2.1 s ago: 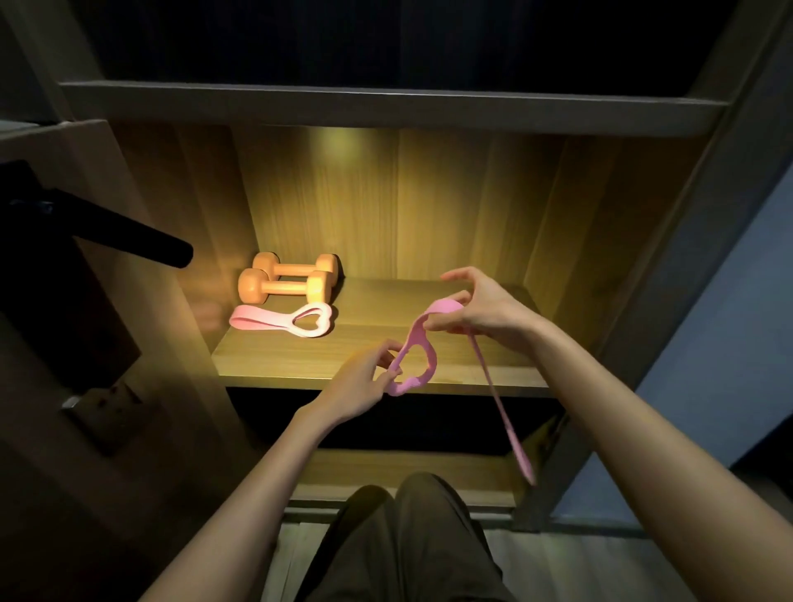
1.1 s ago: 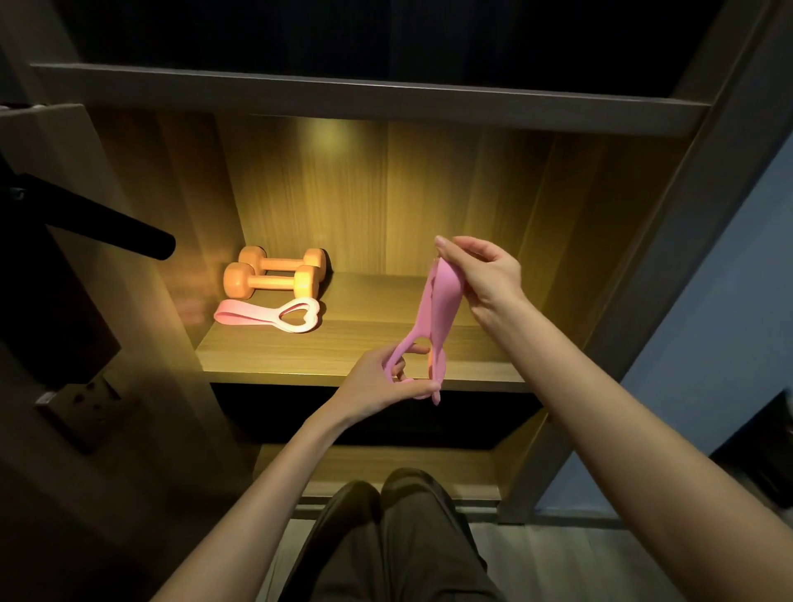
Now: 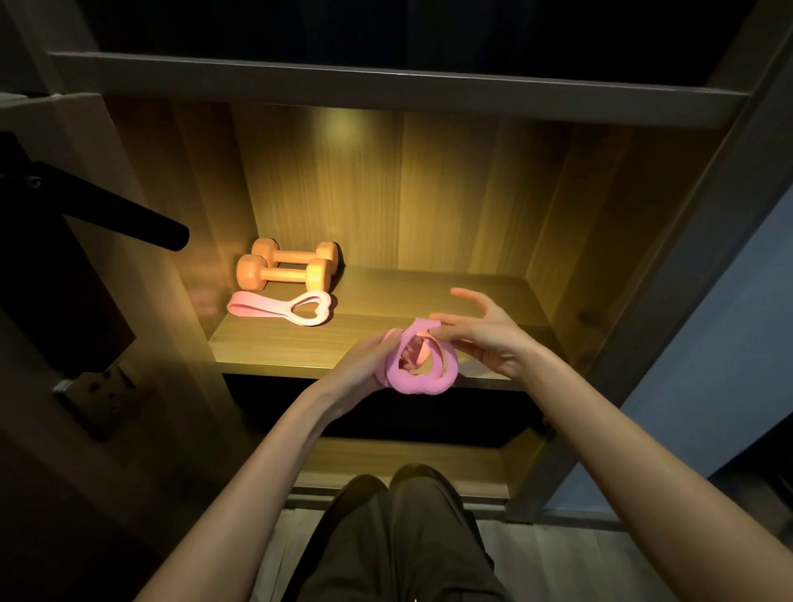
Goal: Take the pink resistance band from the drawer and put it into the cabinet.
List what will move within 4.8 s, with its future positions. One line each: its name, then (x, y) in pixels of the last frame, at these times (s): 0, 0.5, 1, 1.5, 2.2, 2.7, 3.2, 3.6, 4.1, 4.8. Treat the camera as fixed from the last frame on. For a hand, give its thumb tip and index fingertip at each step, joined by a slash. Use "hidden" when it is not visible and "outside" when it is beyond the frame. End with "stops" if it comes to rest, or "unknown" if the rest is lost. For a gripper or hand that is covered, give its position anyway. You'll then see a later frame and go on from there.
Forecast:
pink resistance band with heart-shaped handles: (419, 341) (404, 336) (388, 339) (375, 325) (393, 327) (388, 350) (348, 330) (313, 332) (280, 339) (271, 336)
left hand: (405, 334)/(421, 347) (384, 316)/(415, 334) (372, 321)/(390, 330) (360, 320)/(381, 319) (364, 332)/(357, 322) (381, 313)/(384, 303) (321, 287)/(327, 290) (277, 326)/(278, 321) (249, 337)/(249, 340) (251, 335)/(231, 325)
right hand: (429, 337)/(444, 296) (417, 329)/(423, 288) (423, 318)/(433, 312) (399, 332)/(402, 335) (401, 279)/(394, 265) (381, 286)/(378, 257) (332, 363)/(337, 339) (324, 358)/(334, 312) (304, 333)/(317, 327) (297, 335)/(298, 320)

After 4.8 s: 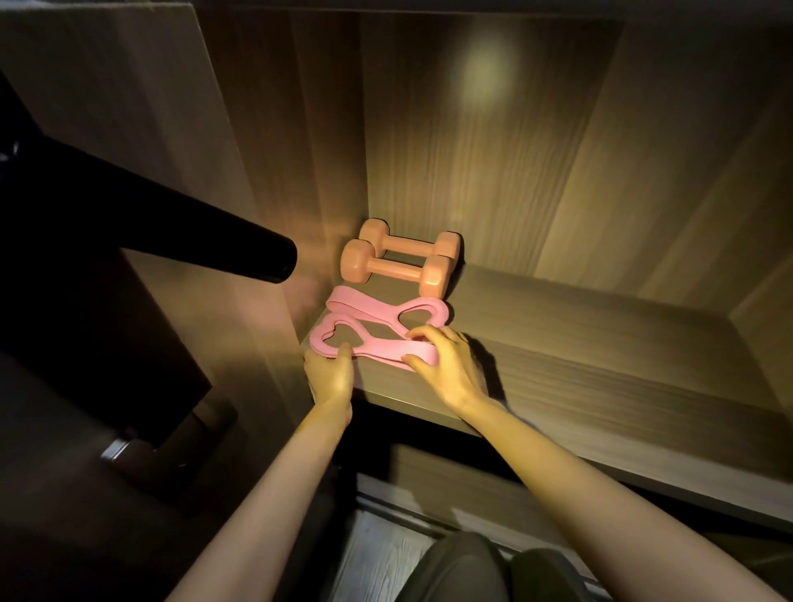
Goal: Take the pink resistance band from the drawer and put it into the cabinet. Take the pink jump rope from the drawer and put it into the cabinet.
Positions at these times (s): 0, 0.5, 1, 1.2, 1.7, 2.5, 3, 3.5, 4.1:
left hand: (351, 348)/(330, 329) (337, 376)/(349, 361) (335, 369)/(340, 346) (339, 365)/(344, 342) (363, 371)/(367, 344) (701, 478)/(690, 407) outside unknown
right hand: (405, 360)/(408, 338) (414, 374)/(405, 354) (413, 365)/(394, 340) (414, 363)/(399, 343) (428, 363)/(416, 322) (777, 518)/(787, 439) outside unknown

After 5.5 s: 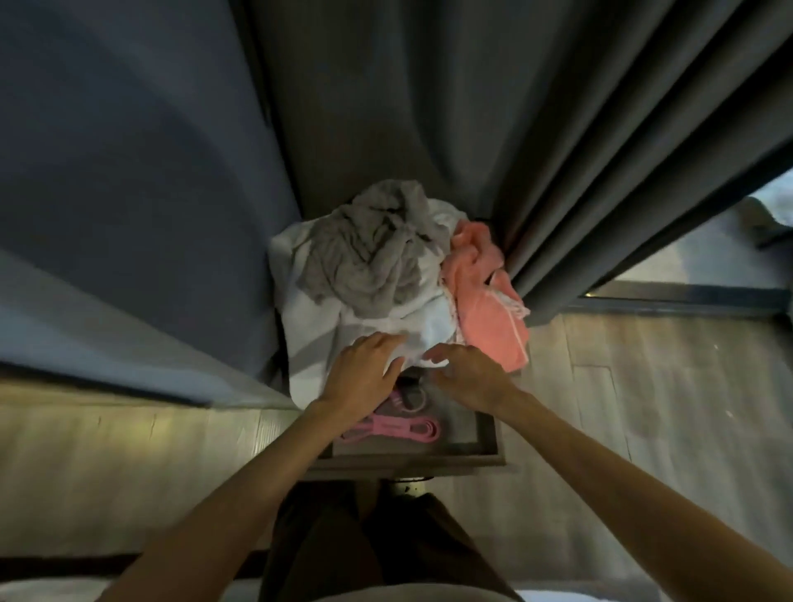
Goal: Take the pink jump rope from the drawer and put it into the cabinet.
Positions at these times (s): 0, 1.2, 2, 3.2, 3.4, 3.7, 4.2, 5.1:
pink figure-eight cord with foam handles: (404, 397) (371, 399) (397, 426) (329, 455) (332, 445) (329, 437) (312, 422) outside
bundled pink flat band with white label: (394, 427) (394, 427) (394, 427) (384, 426) (382, 423) (382, 422) (394, 425) (195, 458)
left hand: (401, 356)/(406, 332) (344, 402)/(336, 398) (392, 443)/(400, 432) (335, 463)/(323, 439) (333, 451)/(326, 435) (328, 441)/(321, 421) (312, 430)/(303, 404) outside
right hand: (430, 370)/(422, 356) (382, 407)/(398, 391) (409, 448)/(400, 436) (390, 445)/(389, 426) (389, 443)/(390, 427) (392, 445)/(387, 418) (412, 442)/(413, 425) (197, 473)/(187, 455)

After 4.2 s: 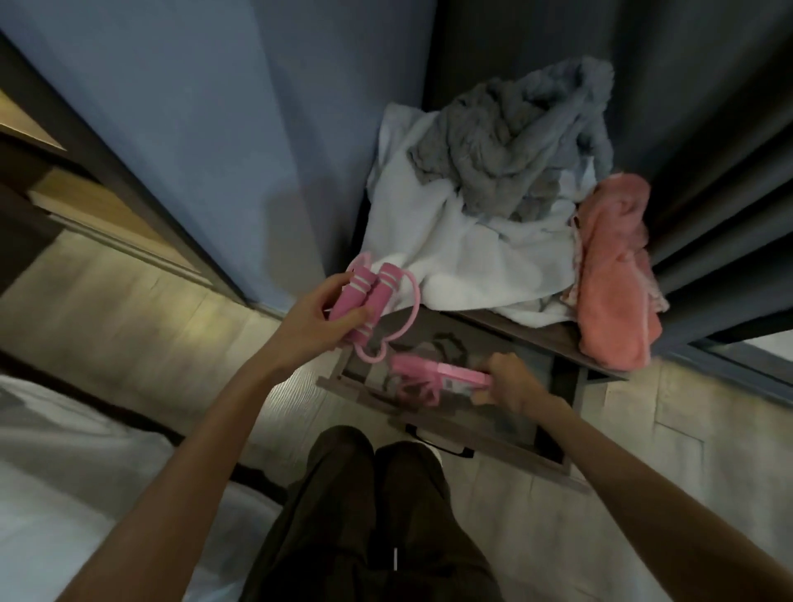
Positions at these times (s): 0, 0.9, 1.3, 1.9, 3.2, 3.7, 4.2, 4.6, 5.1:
pink figure-eight cord with foam handles: (372, 308) outside outside outside outside outside outside outside outside
bundled pink flat band with white label: (449, 377) (259, 257) outside outside (42, 74) outside stops
left hand: (373, 309)/(372, 278) outside outside outside outside outside outside outside outside
right hand: (468, 400)/(474, 383) (232, 245)/(227, 224) outside outside outside/(0, 51) outside outside outside outside

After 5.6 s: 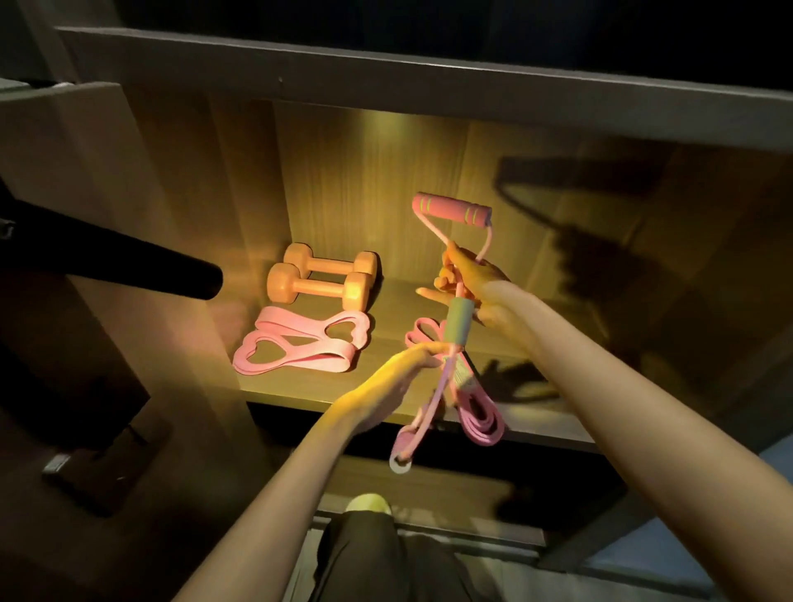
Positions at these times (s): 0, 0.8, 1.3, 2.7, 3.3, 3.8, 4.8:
pink figure-eight cord with foam handles: (457, 323) (426, 313) (401, 312) (400, 318) (391, 319) (398, 344) (384, 348)
bundled pink flat band with white label: (462, 376) (462, 376) (462, 376) (462, 376) (462, 376) (459, 370) (409, 338)
left hand: (449, 365)/(461, 355) (405, 370)/(387, 368) (416, 389)/(385, 343) (412, 317)/(394, 308) (406, 334)/(393, 316) (390, 382)/(400, 352) (349, 401)/(360, 381)
right hand: (443, 248)/(445, 268) (428, 271)/(422, 287) (405, 286)/(406, 286) (401, 306)/(405, 303) (414, 292)/(410, 285) (443, 387)/(455, 326) (396, 334)/(403, 325)

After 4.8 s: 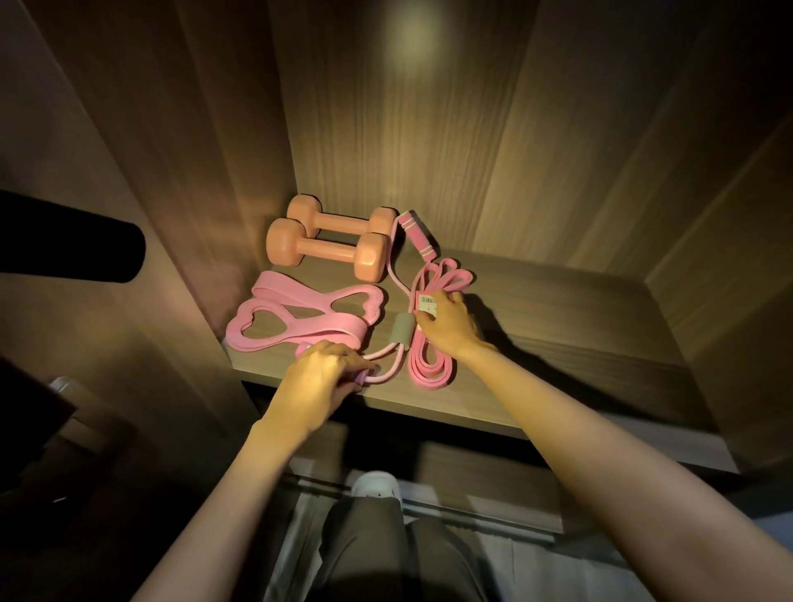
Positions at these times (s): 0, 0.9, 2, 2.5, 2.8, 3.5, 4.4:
pink figure-eight cord with foam handles: (403, 329) (400, 330) (404, 326) (402, 325) (402, 326) (398, 317) (463, 390)
left hand: (359, 389)/(372, 366) (380, 371)/(357, 340) (381, 356)/(366, 301) (370, 355)/(362, 311) (377, 359)/(359, 302) (371, 389)/(355, 368) (469, 388)/(425, 307)
right hand: (416, 311)/(425, 300) (417, 258)/(410, 245) (433, 240)/(430, 220) (442, 261)/(437, 238) (432, 263)/(439, 240) (448, 204)/(452, 183) (470, 396)/(458, 357)

